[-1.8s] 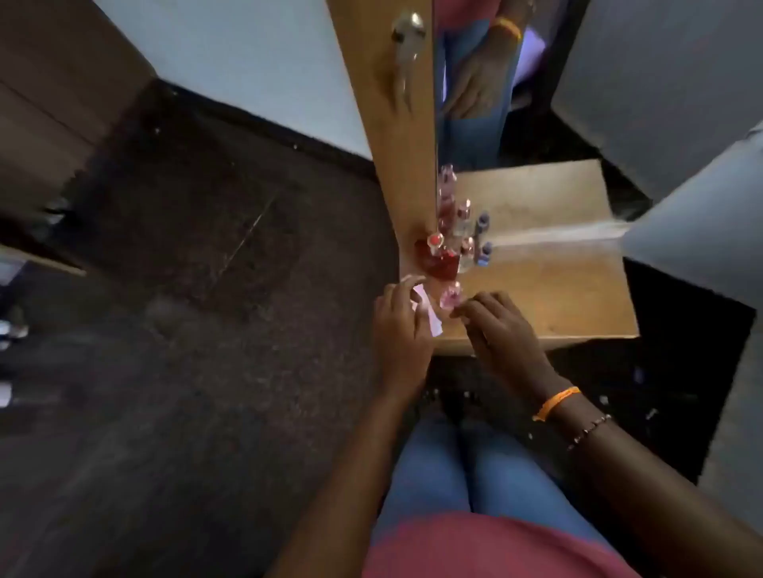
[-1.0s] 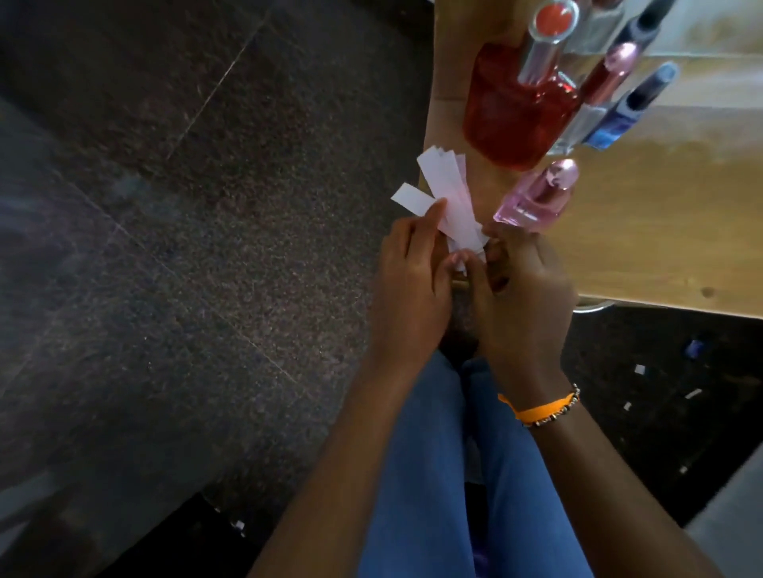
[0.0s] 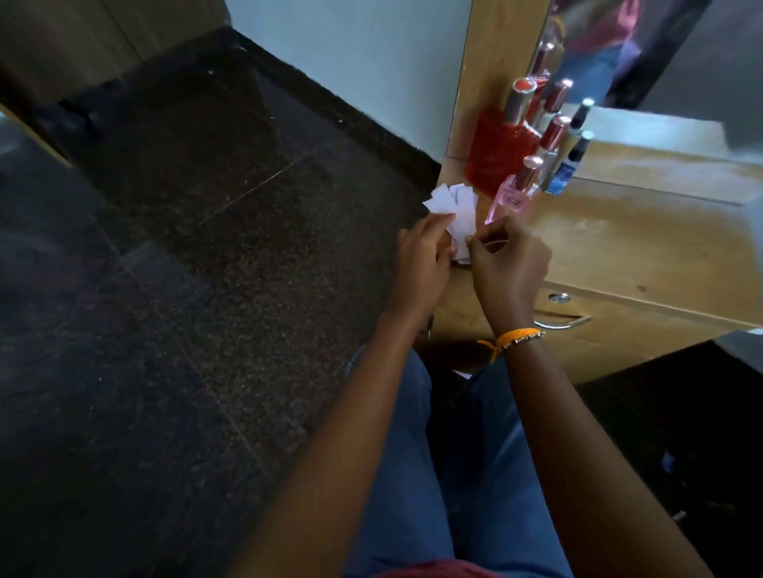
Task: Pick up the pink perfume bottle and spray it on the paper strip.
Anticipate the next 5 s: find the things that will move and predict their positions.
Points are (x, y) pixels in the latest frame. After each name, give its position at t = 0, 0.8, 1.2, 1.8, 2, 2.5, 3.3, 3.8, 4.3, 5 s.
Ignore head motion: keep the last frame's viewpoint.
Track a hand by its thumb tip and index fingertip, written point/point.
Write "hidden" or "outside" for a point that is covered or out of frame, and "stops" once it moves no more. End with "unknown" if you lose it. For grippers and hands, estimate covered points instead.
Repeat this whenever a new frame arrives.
pink perfume bottle: (510, 200) (510, 200) (510, 200) (510, 200) (510, 200) (510, 200) (510, 200) (511, 206) (546, 217) (501, 245)
metallic pink bottle cap: (528, 172) (528, 172) (528, 172) (528, 172) (528, 172) (528, 172) (528, 172) (525, 173) (570, 165) (544, 198)
white paper strip: hidden hidden (475, 219) (477, 221) (477, 221) (497, 202) (589, 236) (590, 258) stops
stack of white paper strips: (457, 217) (466, 221) (466, 226) (464, 227) (463, 227) (471, 225) (480, 217) (480, 216) (495, 222) (495, 222)
left hand: (448, 248)/(450, 213) (455, 241)/(455, 209) (455, 242)/(448, 203) (465, 245)/(454, 212) (466, 247)/(456, 214) (463, 240)/(458, 208) (501, 245)/(450, 187) (487, 252)/(456, 190) (544, 210)/(544, 193) (498, 241)/(502, 227)
right hand: (474, 237)/(475, 235) (480, 237)/(492, 237) (492, 228)/(503, 228) (487, 236)/(490, 236) (488, 242)/(492, 241) (507, 236)/(508, 239) (567, 242)/(576, 237) (512, 218)/(518, 190) (563, 199)/(554, 179) (547, 204)/(534, 182)

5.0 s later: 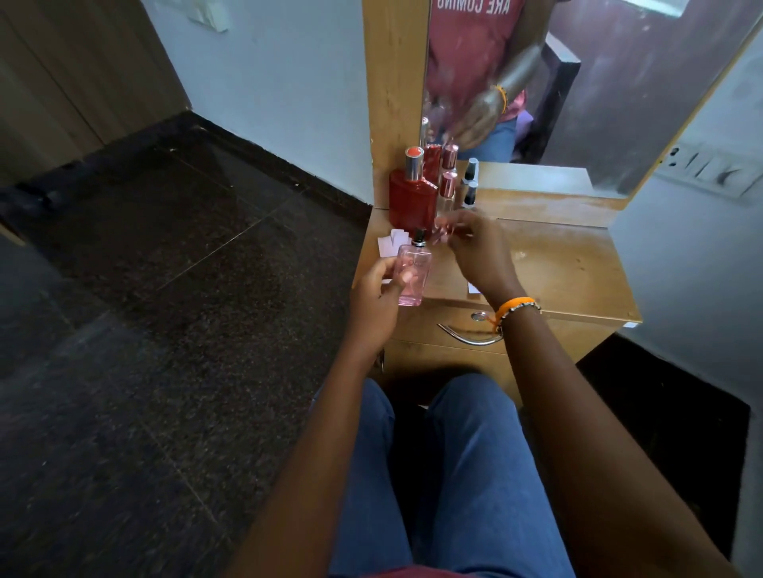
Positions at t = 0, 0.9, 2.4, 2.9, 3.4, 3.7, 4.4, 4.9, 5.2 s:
pink perfume bottle: (412, 273) (514, 279) (515, 288) (518, 293) (515, 286) (514, 289) (545, 285) (536, 287) (533, 287)
metallic pink bottle cap: (445, 234) hidden hidden hidden (437, 249) (437, 249) (437, 249) (437, 249) (448, 250)
white paper strip: (473, 287) (473, 287) (492, 249) (482, 277) (486, 292) (488, 295) (507, 266) (507, 260) (505, 257)
left hand: (410, 270)/(414, 259) (466, 255)/(470, 251) (487, 256)/(474, 248) (472, 263)/(479, 244) (477, 279)/(480, 257) (480, 281)/(483, 259) (489, 253)/(492, 249) (491, 263)/(489, 251) (482, 262)/(490, 236)
right hand: (450, 238)/(437, 222) (517, 270)/(515, 253) (519, 267)/(519, 235) (500, 271)/(515, 235) (497, 291)/(504, 246) (487, 293)/(500, 253) (526, 292)/(541, 252) (514, 291)/(528, 255) (510, 290)/(523, 255)

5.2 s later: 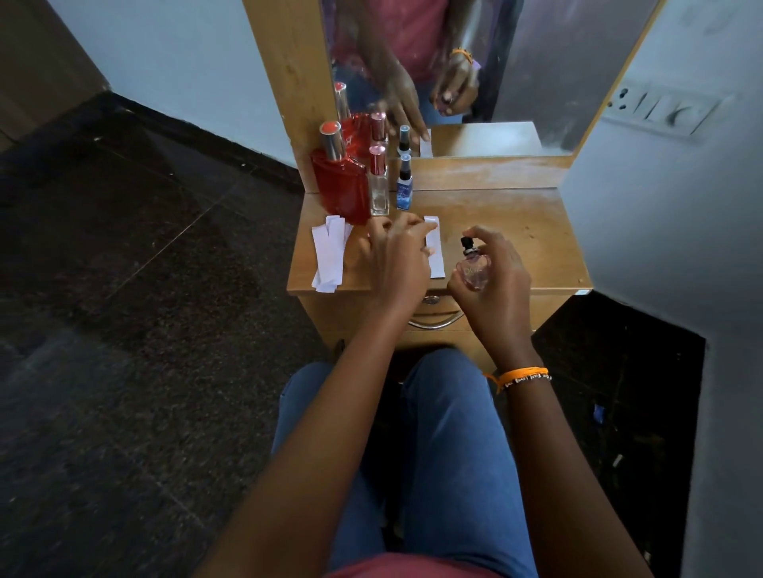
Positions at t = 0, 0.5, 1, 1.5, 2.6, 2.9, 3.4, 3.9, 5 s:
pink perfume bottle: (475, 269) (455, 274) (435, 290) (431, 302) (443, 186) (437, 187) (424, 219) (424, 202) (406, 212)
metallic pink bottle cap: (385, 235) (404, 235) (430, 251) (449, 235) (469, 145) (460, 149) (436, 187) (438, 167) (437, 171)
left hand: (424, 243)/(431, 214) (405, 222)/(395, 205) (421, 239)/(409, 220) (443, 301)/(445, 275) (431, 255)/(433, 221) (435, 269)/(430, 240) (436, 272)/(432, 253) (435, 257)/(429, 240) (388, 250)/(398, 223)
right hand: (455, 272)/(464, 234) (435, 278)/(443, 232) (416, 285)/(422, 230) (452, 234)/(453, 212) (457, 184)/(463, 158) (450, 186)/(456, 162) (436, 216)/(435, 195) (437, 203)/(439, 179) (464, 218)/(463, 201)

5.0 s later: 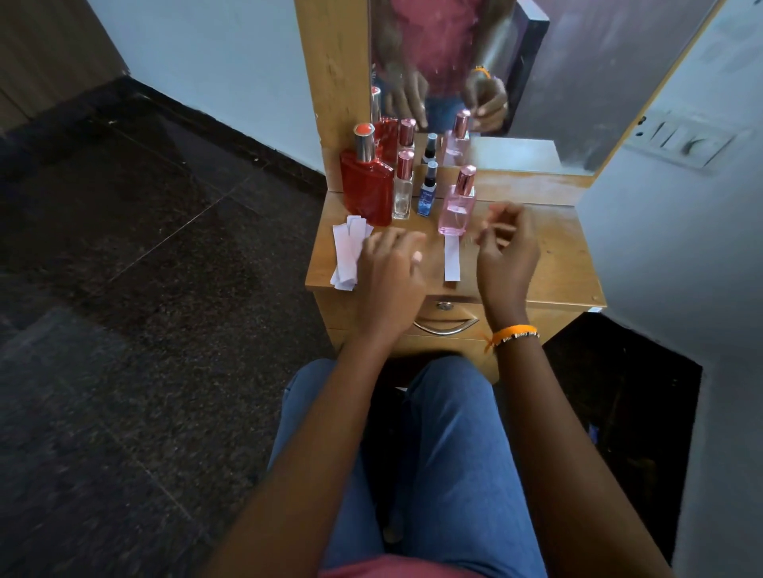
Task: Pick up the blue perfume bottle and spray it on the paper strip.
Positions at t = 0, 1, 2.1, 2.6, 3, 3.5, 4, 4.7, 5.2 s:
small blue perfume bottle: (427, 198) (427, 198) (427, 198) (427, 198) (425, 201) (428, 199) (391, 235) (376, 272) (391, 272)
small clear bottle cap: (432, 169) (432, 169) (432, 169) (432, 169) (426, 177) (418, 189) (408, 204) (425, 194) (424, 216)
white paper strip: hidden (329, 252) (366, 259) (390, 271) stops
left hand: (410, 253)/(421, 228) (333, 276)/(339, 248) (338, 274)/(340, 243) (373, 261)/(384, 235) (381, 250)/(385, 216) (398, 235)/(392, 197) (402, 232)/(406, 231) (372, 245)/(395, 255) (392, 259)/(396, 239)
right hand: (487, 228)/(487, 211) (341, 262)/(359, 261) (386, 260)/(396, 258) (425, 211)/(422, 203) (433, 154)/(424, 156) (446, 164)/(440, 155) (383, 210)/(407, 223) (424, 186)/(422, 192) (432, 249)/(428, 227)

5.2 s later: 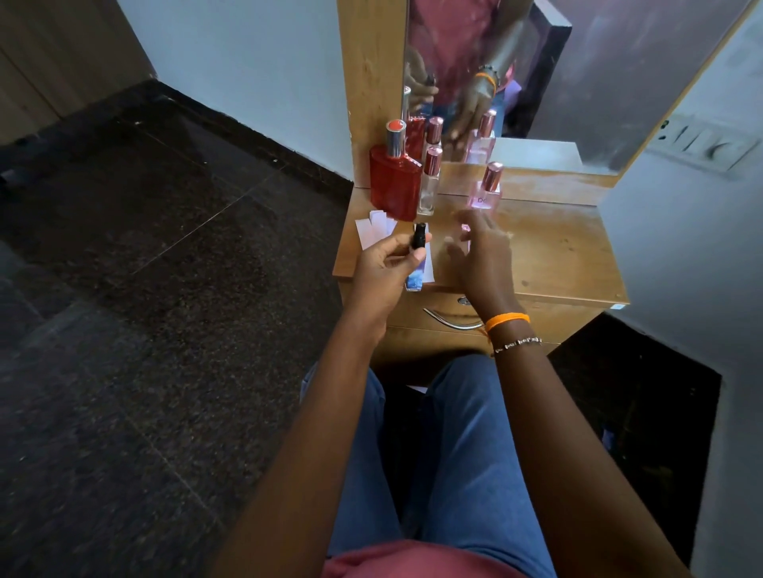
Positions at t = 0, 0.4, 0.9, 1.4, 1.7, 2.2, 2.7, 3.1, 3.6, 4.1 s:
small blue perfume bottle: (416, 265) (448, 258) (462, 256) (462, 256) (466, 257) (473, 263) (470, 266) (469, 270) (496, 261) (533, 226)
small clear bottle cap: (454, 208) (452, 224) (450, 242) (450, 242) hidden hidden hidden hidden hidden (447, 242)
white paper strip: (428, 262) (428, 262) (433, 249) (432, 251) (427, 252) (436, 268) (443, 294) (443, 297) (462, 295) (510, 250)
left hand: (420, 250)/(424, 231) (430, 236)/(433, 227) (424, 242)/(422, 217) (420, 236)/(425, 217) (424, 238)/(411, 198) (436, 261)/(420, 242) (447, 280)/(438, 249) (448, 285)/(438, 251) (469, 286)/(454, 252) (454, 248)/(447, 221)
right hand: (456, 243)/(453, 222) (442, 273)/(445, 244) (456, 266)/(456, 242) (458, 259)/(452, 241) (470, 246)/(448, 228) (466, 247)/(461, 213) (454, 273)/(446, 225) (451, 276)/(446, 233) (464, 262)/(486, 239) (511, 235)/(531, 212)

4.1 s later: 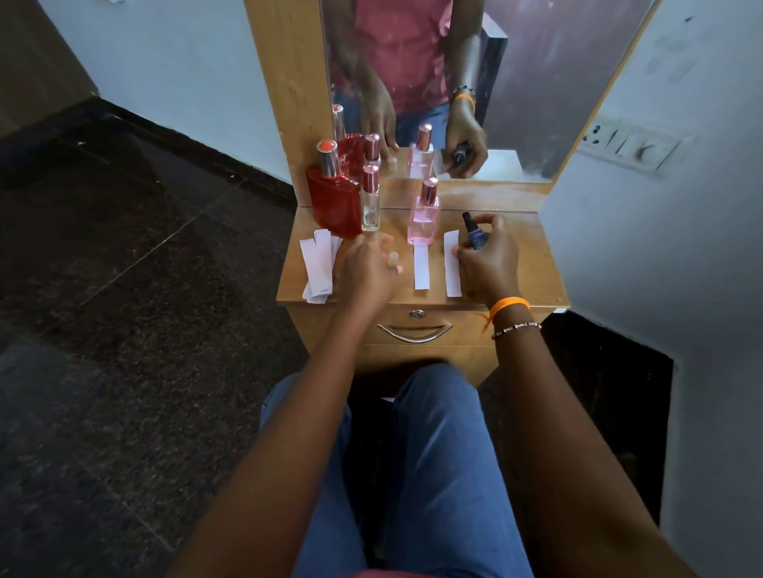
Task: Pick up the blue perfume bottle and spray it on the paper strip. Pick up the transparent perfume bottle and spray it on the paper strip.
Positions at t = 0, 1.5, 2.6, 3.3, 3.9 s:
small blue perfume bottle: (476, 236) (445, 298) (457, 222) stops
small clear bottle cap: (392, 257) (430, 271) (467, 197) (462, 202) (462, 202)
left hand: (399, 264)/(391, 236) (433, 267)/(436, 276) (409, 272)/(419, 265) (323, 269)/(330, 248) (312, 282)/(310, 257)
right hand: (455, 246)/(473, 222) (432, 309)/(424, 260) (462, 226)/(458, 200) (388, 266)/(388, 258) (335, 274)/(336, 267)

